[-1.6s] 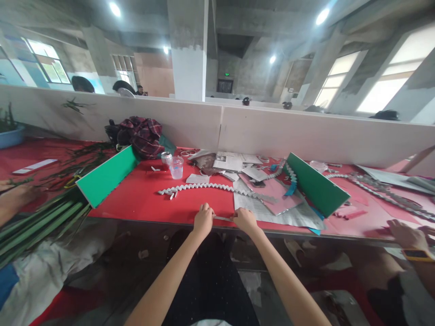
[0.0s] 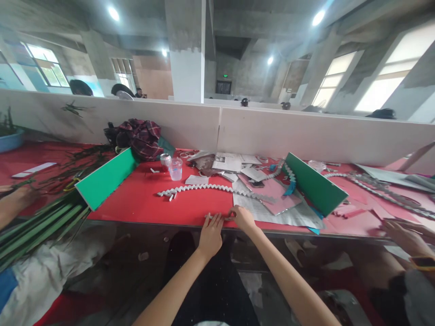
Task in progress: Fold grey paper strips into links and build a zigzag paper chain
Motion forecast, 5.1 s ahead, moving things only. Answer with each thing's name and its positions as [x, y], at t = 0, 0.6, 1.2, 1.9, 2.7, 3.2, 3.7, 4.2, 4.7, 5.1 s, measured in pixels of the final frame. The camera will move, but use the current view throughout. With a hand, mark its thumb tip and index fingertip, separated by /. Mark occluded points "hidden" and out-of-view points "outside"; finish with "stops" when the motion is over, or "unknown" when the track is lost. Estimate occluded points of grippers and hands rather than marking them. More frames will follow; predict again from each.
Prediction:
grey paper strip: [224, 218] [218, 218] [221, 221] [236, 242] [227, 263] [224, 283] [220, 273] [241, 254] [233, 233] [225, 196]
left hand: [219, 232]/[224, 218] [207, 232]/[215, 216] [208, 230]/[213, 218] [244, 242]/[246, 251] [235, 253]/[237, 269] [234, 281]/[228, 310] [233, 255]/[232, 279] [241, 277]/[249, 277] [236, 237]/[235, 235] [227, 198]/[224, 198]
right hand: [231, 217]/[230, 216] [226, 222]/[219, 217] [237, 227]/[230, 224] [236, 217]/[237, 213] [225, 236]/[227, 234] [233, 274]/[235, 284] [242, 256]/[235, 249] [259, 234]/[246, 227] [240, 234]/[236, 231] [229, 200]/[225, 200]

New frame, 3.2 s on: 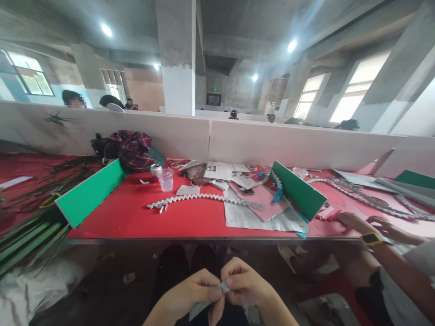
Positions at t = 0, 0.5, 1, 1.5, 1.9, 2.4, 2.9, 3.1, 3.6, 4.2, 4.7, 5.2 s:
grey paper strip: [215, 293] [211, 283] [231, 262] [224, 241] [216, 205] [206, 186] [205, 181] [205, 181] [207, 184] [208, 186] [205, 183] [204, 182]
left hand: [223, 289]/[219, 322] [224, 264]/[223, 289] [231, 286]/[239, 285] [226, 245]/[226, 244] [217, 207]/[215, 207] [210, 187]/[207, 189] [205, 183]/[204, 185] [206, 183]/[204, 185] [208, 187]/[210, 184] [207, 190]/[210, 188] [207, 187]/[208, 181] [205, 183]/[203, 185]
right hand: [223, 283]/[226, 294] [232, 264]/[225, 258] [248, 241]/[235, 235] [231, 242]/[226, 240] [219, 209]/[216, 209] [210, 189]/[207, 188] [209, 185]/[207, 184] [209, 185]/[207, 184] [214, 184]/[211, 184] [217, 183]/[212, 183] [210, 185]/[207, 185] [209, 187]/[205, 185]

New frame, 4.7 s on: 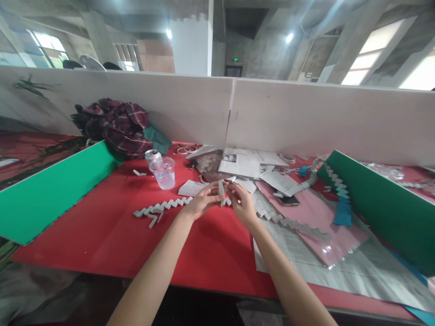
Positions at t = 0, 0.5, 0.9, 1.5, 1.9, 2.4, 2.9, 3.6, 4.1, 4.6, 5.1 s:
grey paper strip: [222, 188] [220, 185] [218, 184] [221, 184] [221, 183] [224, 187] [230, 195] stops
left hand: [224, 197]/[227, 185] [222, 188]/[217, 189] [221, 189]/[217, 188] [223, 189]/[223, 188] [226, 191]/[226, 192] [225, 194]/[227, 196] [230, 202]/[232, 205] stops
right hand: [229, 192]/[224, 191] [227, 194]/[221, 191] [223, 197]/[220, 189] [227, 196]/[223, 186] [227, 197]/[225, 186] [234, 190]/[231, 182] [233, 186]/[222, 191] [230, 186]/[226, 193] [230, 186]/[226, 193] [231, 185]/[227, 191] [234, 185]/[231, 191]

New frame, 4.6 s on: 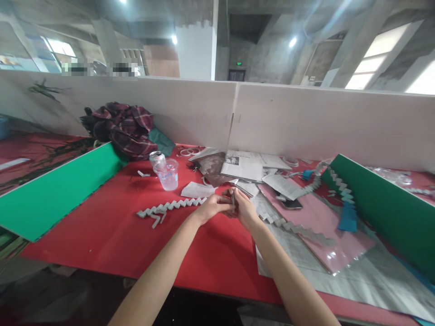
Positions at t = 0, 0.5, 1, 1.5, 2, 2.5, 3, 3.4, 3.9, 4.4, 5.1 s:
grey paper strip: [233, 198] [233, 197] [230, 192] [226, 195] [227, 191] [226, 191] [220, 186] [219, 187] [226, 194] [225, 207] [226, 210]
left hand: [236, 207]/[238, 208] [234, 206]/[236, 209] [228, 196]/[229, 203] [225, 198]/[229, 199] [219, 192]/[224, 192] [221, 190]/[221, 188] [224, 192]/[222, 187] [224, 191]/[225, 187] [221, 196]/[223, 195] [228, 205]/[228, 206] [230, 206]/[231, 206]
right hand: [234, 188]/[230, 193] [236, 187]/[234, 193] [238, 187]/[234, 189] [230, 197]/[228, 197] [236, 193]/[233, 192] [236, 193]/[232, 194] [227, 198]/[226, 199] [225, 200]/[225, 198] [238, 189]/[236, 194] [231, 193]/[230, 197] [231, 195]/[226, 193]

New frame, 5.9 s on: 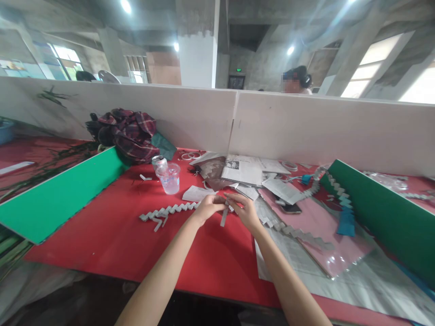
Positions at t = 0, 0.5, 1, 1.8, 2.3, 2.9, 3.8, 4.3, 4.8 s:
grey paper strip: [226, 211] [224, 208] [222, 211] [221, 200] [219, 195] [220, 194] stops
left hand: [228, 207]/[231, 205] [230, 203]/[229, 206] [227, 207]/[224, 213] [222, 193]/[221, 197] [220, 193]/[219, 195] [223, 196]/[220, 194] [224, 197]/[220, 192] stops
right hand: [229, 200]/[224, 194] [230, 201]/[226, 195] [231, 203]/[229, 203] [230, 203]/[221, 202] [222, 207]/[216, 205] [229, 199]/[226, 200] [227, 200]/[226, 197] [232, 196]/[230, 197] [232, 198]/[229, 200]

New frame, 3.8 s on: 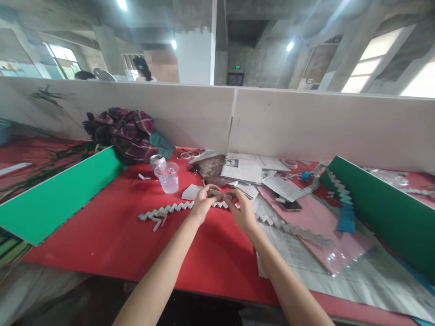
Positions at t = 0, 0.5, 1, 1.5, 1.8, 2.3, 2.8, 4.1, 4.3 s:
grey paper strip: [220, 193] [222, 192] [222, 194] [221, 197] [222, 198] [223, 200] [227, 204] stops
left hand: [223, 195]/[219, 190] [224, 194]/[220, 186] [225, 195]/[220, 189] [224, 194]/[222, 190] [225, 197]/[227, 190] [225, 196]/[228, 192] [228, 202]/[226, 187] [225, 206]/[229, 201] [225, 206]/[228, 201]
right hand: [226, 198]/[225, 196] [231, 195]/[229, 195] [231, 196]/[229, 199] [223, 201]/[225, 202] [221, 205]/[226, 203] [227, 202]/[225, 202] [228, 203]/[233, 199] [229, 206]/[230, 206] [229, 205]/[230, 205]

